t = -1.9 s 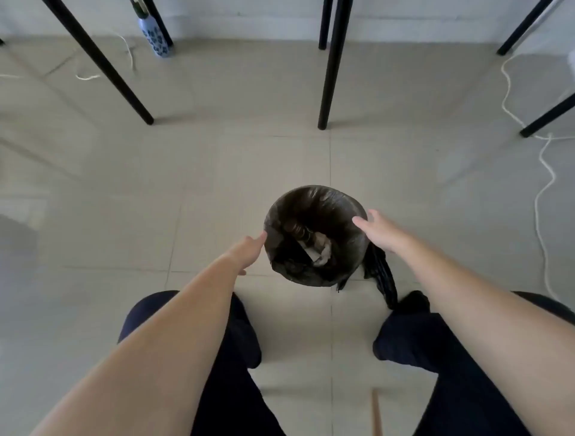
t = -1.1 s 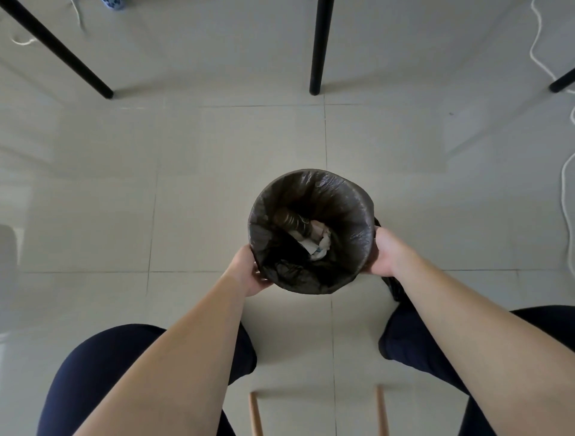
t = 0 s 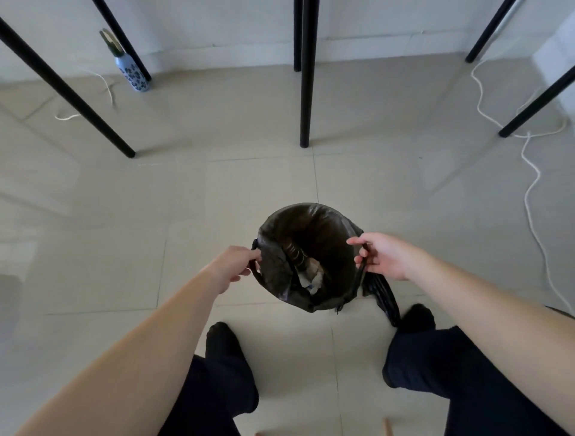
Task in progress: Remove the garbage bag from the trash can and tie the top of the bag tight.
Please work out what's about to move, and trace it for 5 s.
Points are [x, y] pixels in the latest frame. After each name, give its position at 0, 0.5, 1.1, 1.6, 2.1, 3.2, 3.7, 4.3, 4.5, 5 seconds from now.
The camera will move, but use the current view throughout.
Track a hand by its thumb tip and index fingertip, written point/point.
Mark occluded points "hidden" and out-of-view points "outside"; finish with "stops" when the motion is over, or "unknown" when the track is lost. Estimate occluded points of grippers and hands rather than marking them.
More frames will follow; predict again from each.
filled black garbage bag: [308, 257] [299, 257] [301, 255] [300, 266] [312, 248] [305, 264] [314, 266] [315, 265] [316, 270] [308, 258]
left hand: [261, 254]/[258, 261] [253, 253]/[252, 256] [247, 224]/[247, 231] [243, 213]/[234, 232] [270, 189]/[257, 208] [282, 203]/[292, 188] [309, 213]/[300, 209] [311, 206]/[308, 227] [319, 217]/[311, 238] [292, 204]/[305, 214]
right hand: [354, 245]/[348, 245] [340, 237]/[330, 241] [350, 236]/[340, 242] [366, 228]/[363, 237] [351, 197]/[350, 211] [341, 210]/[337, 215] [335, 190]/[335, 219] [324, 192]/[335, 215] [344, 186]/[324, 191] [328, 203]/[315, 197]

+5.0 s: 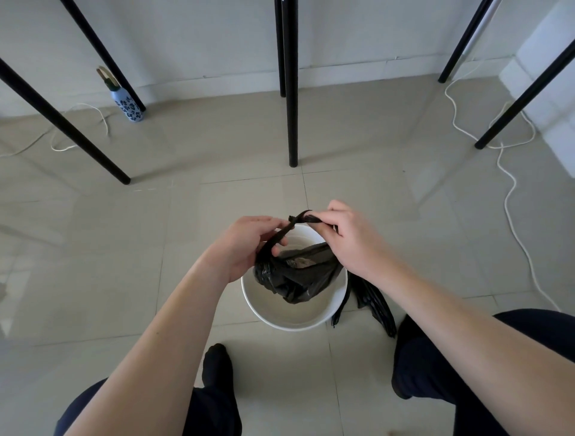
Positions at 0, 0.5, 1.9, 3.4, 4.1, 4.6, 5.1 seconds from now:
filled black garbage bag: [297, 271] [295, 274] [293, 264] [306, 277] [329, 257] [400, 237] [417, 271]
left hand: [280, 221]/[292, 231] [271, 214]/[273, 224] [278, 241]/[265, 259] [249, 258]/[245, 255] [281, 244]/[271, 239] [245, 271]/[244, 263] [247, 270]/[249, 263]
right hand: [312, 219]/[301, 215] [312, 215]/[300, 222] [324, 236]/[321, 234] [309, 259]/[324, 262] [350, 239]/[357, 242] [426, 224]/[430, 225] [439, 257]/[440, 257]

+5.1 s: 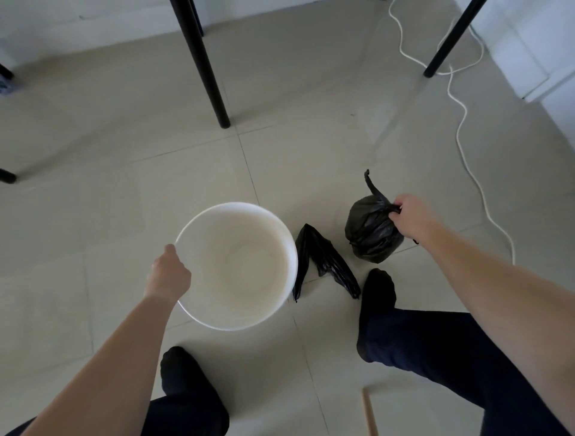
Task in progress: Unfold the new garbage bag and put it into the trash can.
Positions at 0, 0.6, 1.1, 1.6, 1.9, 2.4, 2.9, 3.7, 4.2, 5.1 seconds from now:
filled black garbage bag: [374, 228] [328, 207] [301, 280] stops
new empty black garbage bag: [323, 256] [323, 256] [315, 248] [317, 262] [316, 266] [323, 251] [318, 239] [243, 329] [245, 321] [236, 294]
left hand: [175, 271]/[176, 263] [174, 270]/[174, 262] [173, 268]/[175, 259] [174, 265]/[174, 260] [173, 265]/[175, 260] [174, 266]/[175, 260] [178, 269]/[173, 260] [199, 289]/[199, 304] [209, 289]/[216, 296] [240, 311]/[217, 249]
right hand: [394, 214]/[394, 212] [355, 209]/[362, 191] [319, 255]/[333, 236] [319, 263]/[327, 256] [308, 262]/[320, 253] [316, 235]/[322, 236] [308, 203]/[304, 195] [240, 288]/[245, 297] [234, 290]/[240, 302] [239, 244]/[246, 255]

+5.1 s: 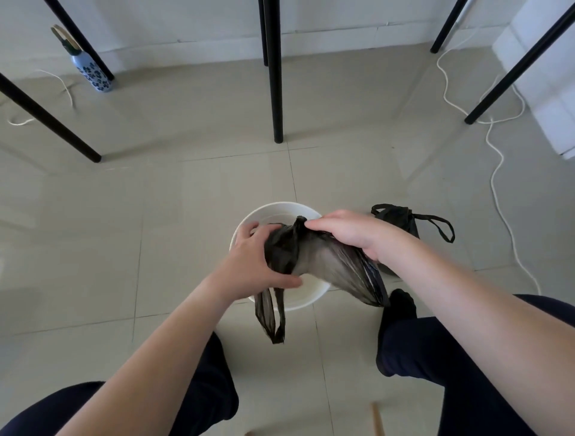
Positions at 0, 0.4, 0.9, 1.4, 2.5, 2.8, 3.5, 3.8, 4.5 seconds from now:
new empty black garbage bag: [314, 253] [288, 240] [284, 247] [294, 269] [265, 265] [269, 256] [278, 246] [272, 249] [286, 276]
left hand: [300, 279]/[284, 230] [223, 231]/[227, 239] [240, 225]/[239, 229] [267, 221]/[270, 228] [252, 229]/[248, 231] [225, 229]/[237, 229] [224, 219]/[234, 220] [215, 216]/[227, 219] [233, 249]/[237, 255]
right hand: [306, 227]/[306, 238] [347, 237]/[343, 236] [322, 238]/[317, 228] [310, 242]/[308, 229] [300, 243]/[300, 248] [318, 219]/[319, 221] [321, 222]/[308, 225] [325, 233]/[326, 235] [330, 249]/[327, 250]

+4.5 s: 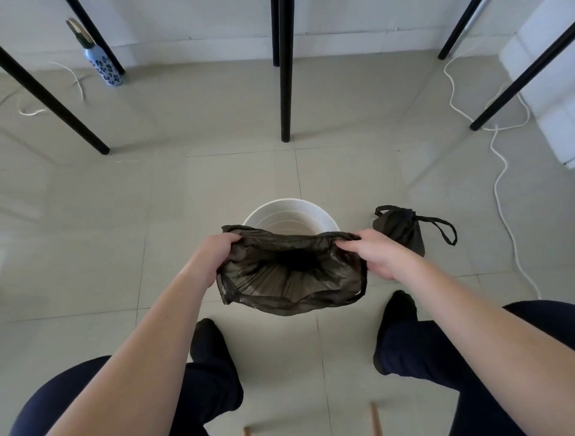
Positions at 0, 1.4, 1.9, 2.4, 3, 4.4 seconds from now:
new empty black garbage bag: [292, 270] [288, 222] [290, 231] [295, 243] [297, 264] [297, 284]
left hand: [241, 241]/[245, 248] [244, 191]/[241, 206] [241, 218]/[244, 232] [232, 261]/[234, 265] [236, 284]/[240, 300] [250, 304]/[262, 303]
right hand: [336, 245]/[333, 247] [321, 189]/[329, 203] [338, 215]/[342, 227] [350, 241]/[338, 244] [353, 274]/[345, 278] [335, 290]/[328, 294]

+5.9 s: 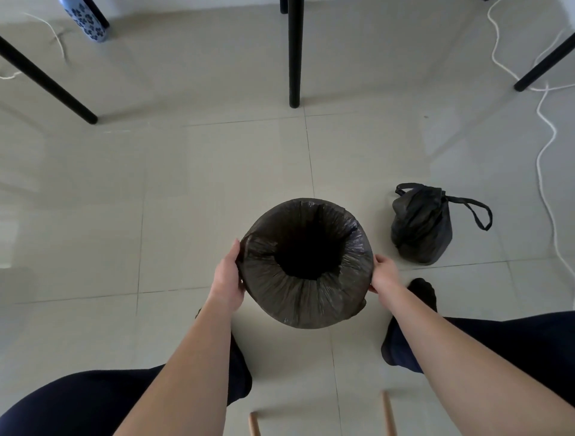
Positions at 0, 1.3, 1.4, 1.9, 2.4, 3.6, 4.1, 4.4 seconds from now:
left hand: [242, 241]/[257, 246] [299, 274]/[291, 262] [291, 285]/[279, 252] [295, 274]/[290, 271] [295, 263]/[294, 262] [286, 281]/[284, 262] [291, 266]/[294, 264] [295, 284]/[288, 265]
right hand: [369, 256]/[359, 265] [316, 270]/[315, 257] [332, 285]/[333, 266] [320, 270]/[317, 260] [321, 263]/[317, 267] [317, 285]/[317, 262] [317, 268]/[314, 254] [314, 279]/[316, 264]

